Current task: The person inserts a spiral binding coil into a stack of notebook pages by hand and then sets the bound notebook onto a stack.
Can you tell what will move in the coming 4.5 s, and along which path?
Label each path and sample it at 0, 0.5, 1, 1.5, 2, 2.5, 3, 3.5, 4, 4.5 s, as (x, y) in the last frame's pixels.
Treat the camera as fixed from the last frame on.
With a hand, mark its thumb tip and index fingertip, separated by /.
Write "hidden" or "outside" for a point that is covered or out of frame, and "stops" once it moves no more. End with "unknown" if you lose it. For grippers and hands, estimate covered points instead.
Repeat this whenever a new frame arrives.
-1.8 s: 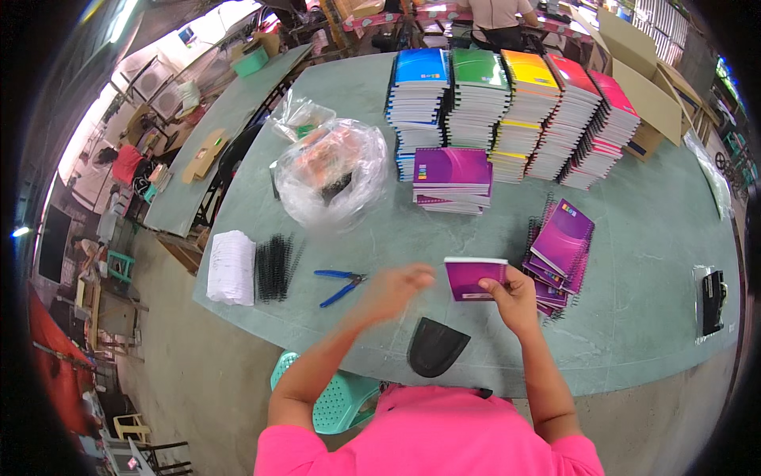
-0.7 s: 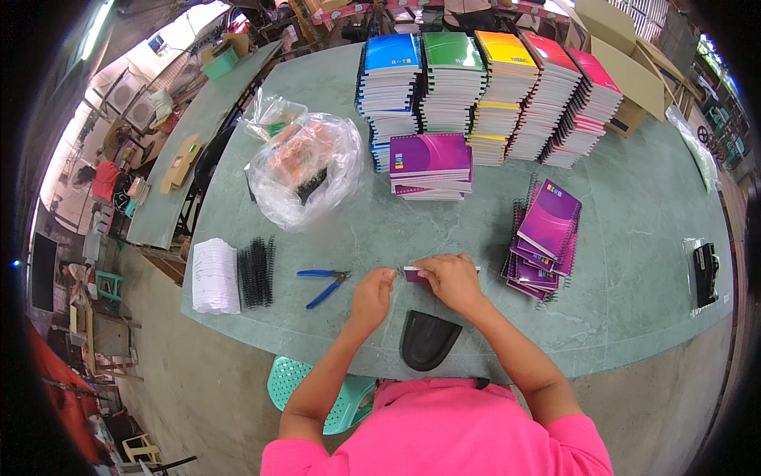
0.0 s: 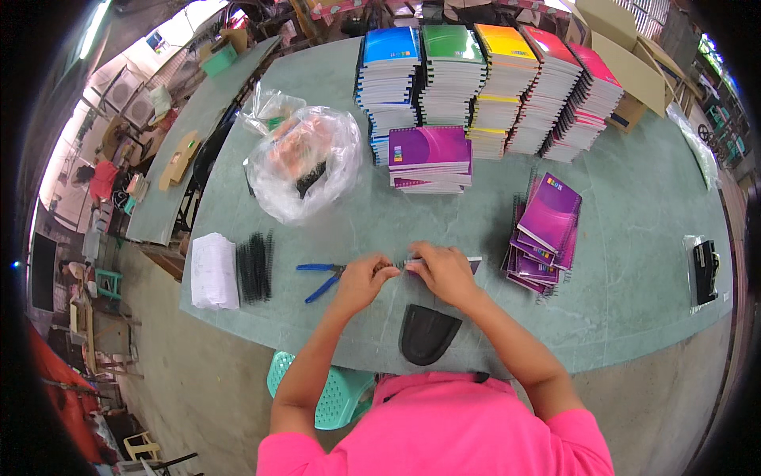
black rubber pad: (428, 333) (430, 336) (395, 257) (416, 260) (431, 266) (435, 342) stops
purple notebook: (442, 267) (445, 265) (429, 264) (434, 266) (443, 271) (428, 274) (431, 278) (425, 275) (433, 288) (440, 280)
black spiral coil: (383, 267) (383, 255) (396, 259) (404, 260) (412, 265) (415, 269) (419, 274) (420, 267) (421, 286) (433, 278)
left hand: (393, 275)/(386, 265) (422, 316)/(417, 303) (385, 262)/(381, 238) (409, 274)/(410, 250) (415, 269)/(420, 247) (435, 329)/(436, 314) (443, 280)/(443, 267) (463, 284)/(465, 273) (460, 288)/(457, 278) (460, 286)/(457, 275)
right hand: (411, 268)/(414, 258) (416, 267)/(417, 254) (450, 268)/(450, 262) (453, 271)/(450, 260) (454, 279)/(450, 268) (447, 280)/(443, 270) (450, 282)/(447, 277) (457, 284)/(454, 280) (454, 286)/(453, 281) (456, 284)/(452, 274)

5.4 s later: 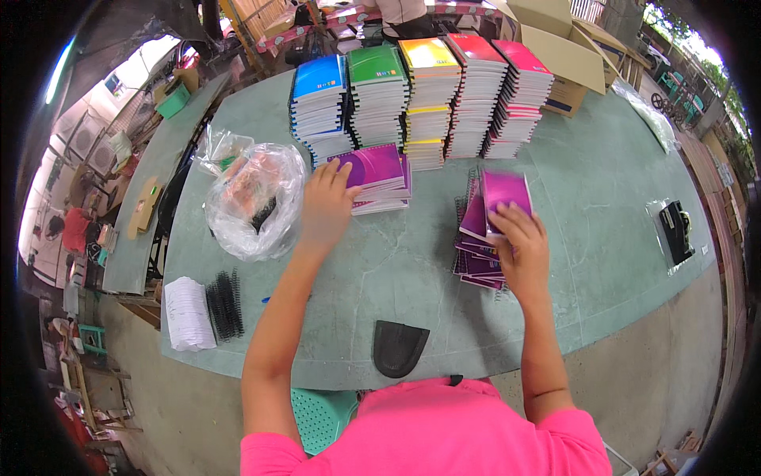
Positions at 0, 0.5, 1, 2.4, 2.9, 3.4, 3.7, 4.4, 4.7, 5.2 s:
purple notebook: (365, 167) (367, 168) (401, 278) (406, 286) (409, 286) (407, 288) (406, 290) (401, 290) stops
black spiral coil: hidden hidden hidden (359, 291) (360, 291) (357, 293) (355, 293) (351, 296) (347, 292) (336, 289)
left hand: (358, 189)/(348, 169) (350, 193)/(355, 177) (322, 285)/(320, 279) (362, 297)/(356, 293) (363, 297)/(363, 296) (362, 299)/(358, 299) (362, 308)/(352, 297) (356, 295)/(350, 292) (370, 313)/(363, 300) (405, 341)/(395, 322)
right hand: (490, 237)/(493, 219) (463, 253)/(468, 230) (408, 278)/(407, 269) (380, 293)/(376, 289) (383, 292)/(378, 286) (383, 298)/(377, 293) (382, 300)/(377, 294) (369, 299)/(369, 288) (373, 296)/(366, 283) (369, 295)/(366, 276)

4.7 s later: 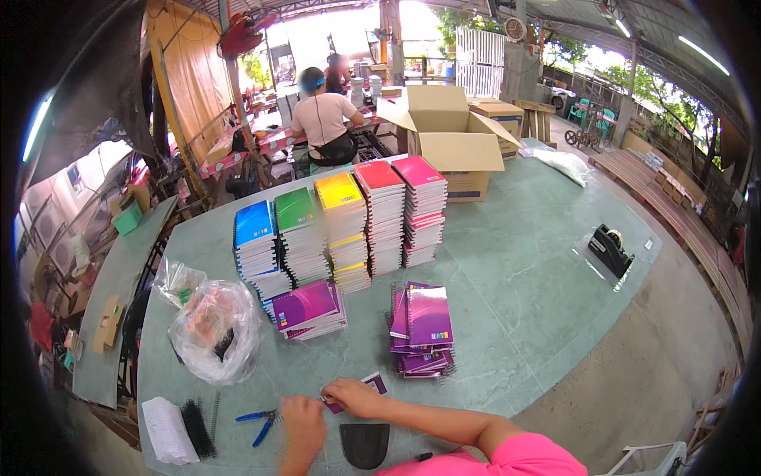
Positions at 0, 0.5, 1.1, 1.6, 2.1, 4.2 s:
black rubber pad: (364, 444) (370, 446) (305, 404) (316, 415) (307, 394) (312, 408)
purple notebook: (356, 394) (350, 393) (341, 392) (340, 391) (346, 398) (336, 387)
left hand: (331, 419)/(323, 409) (371, 437)/(358, 424) (302, 406)/(293, 389) (315, 415)/(311, 400) (311, 403)/(304, 385) (310, 410)/(302, 393)
right hand: (331, 405)/(322, 395) (327, 405)/(320, 389) (355, 389)/(350, 382) (351, 389)/(347, 383) (354, 394)/(349, 388) (335, 390)/(332, 381)

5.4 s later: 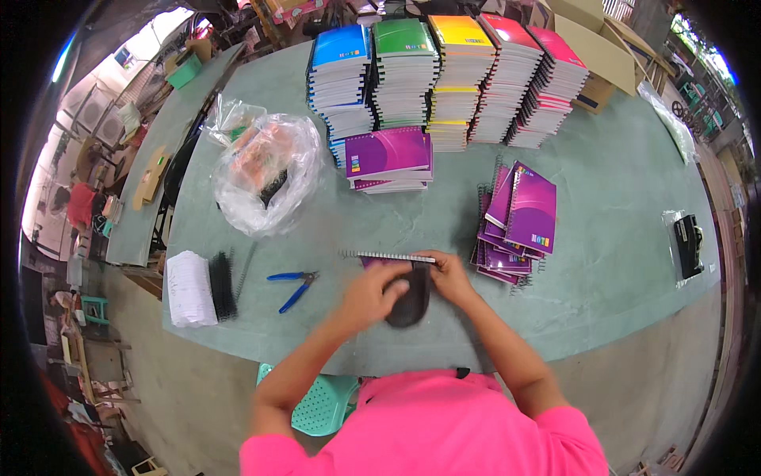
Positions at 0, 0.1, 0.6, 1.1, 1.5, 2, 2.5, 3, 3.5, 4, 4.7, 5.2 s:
black rubber pad: (407, 295) (403, 334) (399, 328) stops
purple notebook: (397, 264) (390, 265) (398, 269) (390, 271) (389, 272) (398, 285) (439, 246) (532, 202) stops
purple notebook: (385, 151) (385, 151) (385, 151) (385, 151) (385, 151) (385, 151) (385, 151) (385, 151) (379, 153) (408, 245) (402, 259) (400, 261)
black spiral coil: (383, 255) (379, 255) (383, 264) (379, 265) (380, 265) (385, 284) (444, 228) (510, 192) (512, 192) hidden hidden hidden
left hand: (401, 290)/(402, 272) (406, 313)/(405, 297) (406, 271)/(400, 262) (413, 278)/(413, 265) (419, 280)/(421, 267) (425, 283)/(417, 274) (414, 239)/(395, 206) (531, 253)/(531, 207) (373, 179)/(372, 153) (332, 240)/(332, 238) (355, 275)/(354, 260) (362, 268)/(357, 261)
right hand: (414, 269)/(408, 258) (411, 268)/(405, 258) (418, 272)/(413, 263) (416, 277)/(416, 269) (419, 278)/(418, 272) (420, 284)/(421, 282) (462, 249)/(460, 245) (560, 213)/(564, 197) (522, 237)/(532, 210) (428, 244)/(428, 236) (376, 264)/(374, 255) (378, 266)/(374, 262)

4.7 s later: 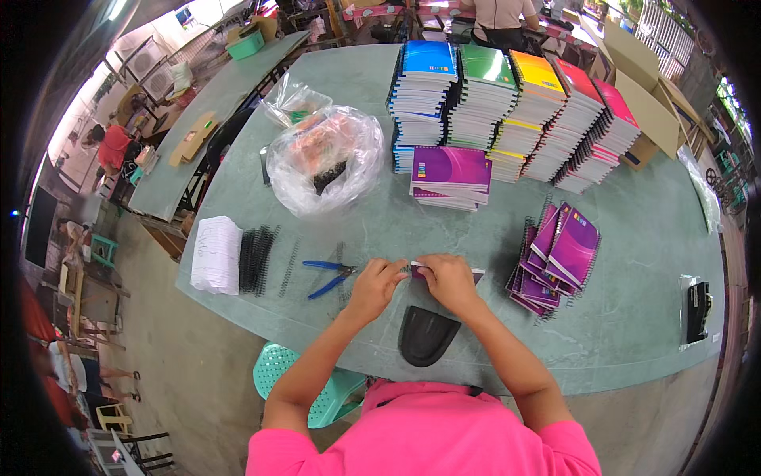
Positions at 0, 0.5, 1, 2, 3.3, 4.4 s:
black rubber pad: (427, 336) (427, 336) (427, 336) (418, 286) (432, 256) (433, 320)
purple notebook: (447, 273) (445, 274) (444, 272) (455, 258) (444, 276) (445, 281)
black spiral coil: (378, 271) (384, 270) (401, 270) (394, 262) (410, 269) (417, 273)
left hand: (398, 277)/(400, 263) (406, 272)/(402, 265) (406, 275)/(398, 266) (419, 290)/(415, 264) (423, 255)/(421, 233) (444, 278)/(440, 271)
right hand: (420, 271)/(420, 263) (422, 274)/(419, 269) (423, 269)/(424, 260) (467, 262)/(466, 253) (448, 282)/(444, 270) (459, 284)/(455, 273)

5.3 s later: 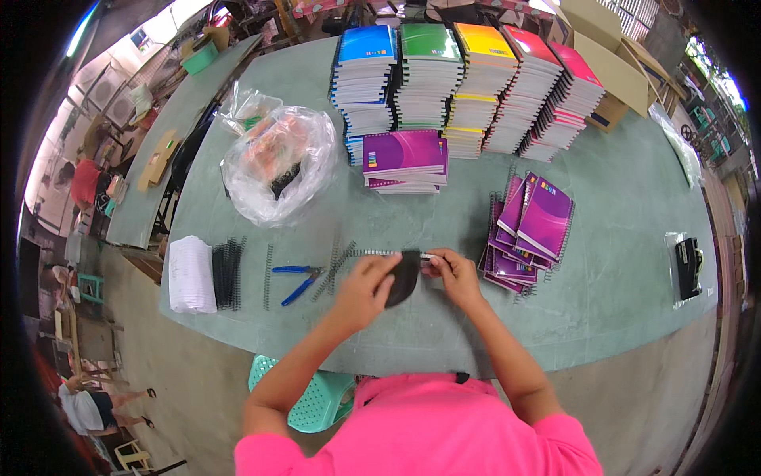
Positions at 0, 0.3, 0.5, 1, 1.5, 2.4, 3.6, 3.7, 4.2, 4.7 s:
black rubber pad: (400, 277) (405, 257) (412, 325) (401, 320) stops
purple notebook: (400, 259) (411, 262) (404, 256) (410, 262) (406, 267) (432, 268) (537, 211) stops
purple notebook: (402, 151) (402, 151) (402, 151) (402, 151) (402, 151) (402, 151) (434, 260) (442, 267) stops
black spiral coil: (383, 252) (389, 252) (393, 251) (397, 257) (393, 261) (429, 263) (516, 205) stops
black spiral coil: (333, 264) (333, 264) (333, 264) (333, 264) (333, 264) (333, 264) (333, 264) (331, 247) (381, 263) (384, 269)
left hand: (384, 279)/(389, 253) (393, 262)/(395, 237) (411, 310)/(417, 291) (423, 265)/(422, 251) (437, 272)/(437, 258) (453, 270)/(437, 248) (366, 242)/(361, 242) (343, 237)/(337, 235) (384, 274)/(386, 261) (389, 268)/(384, 268)
right hand: (432, 259)/(426, 254) (435, 266)/(428, 255) (436, 266)/(429, 254) (434, 268)/(429, 259) (434, 270)/(431, 264) (459, 272)/(450, 258) (439, 266)/(442, 256) (426, 269)/(429, 261) (406, 266)/(414, 262) (400, 269)/(413, 265)

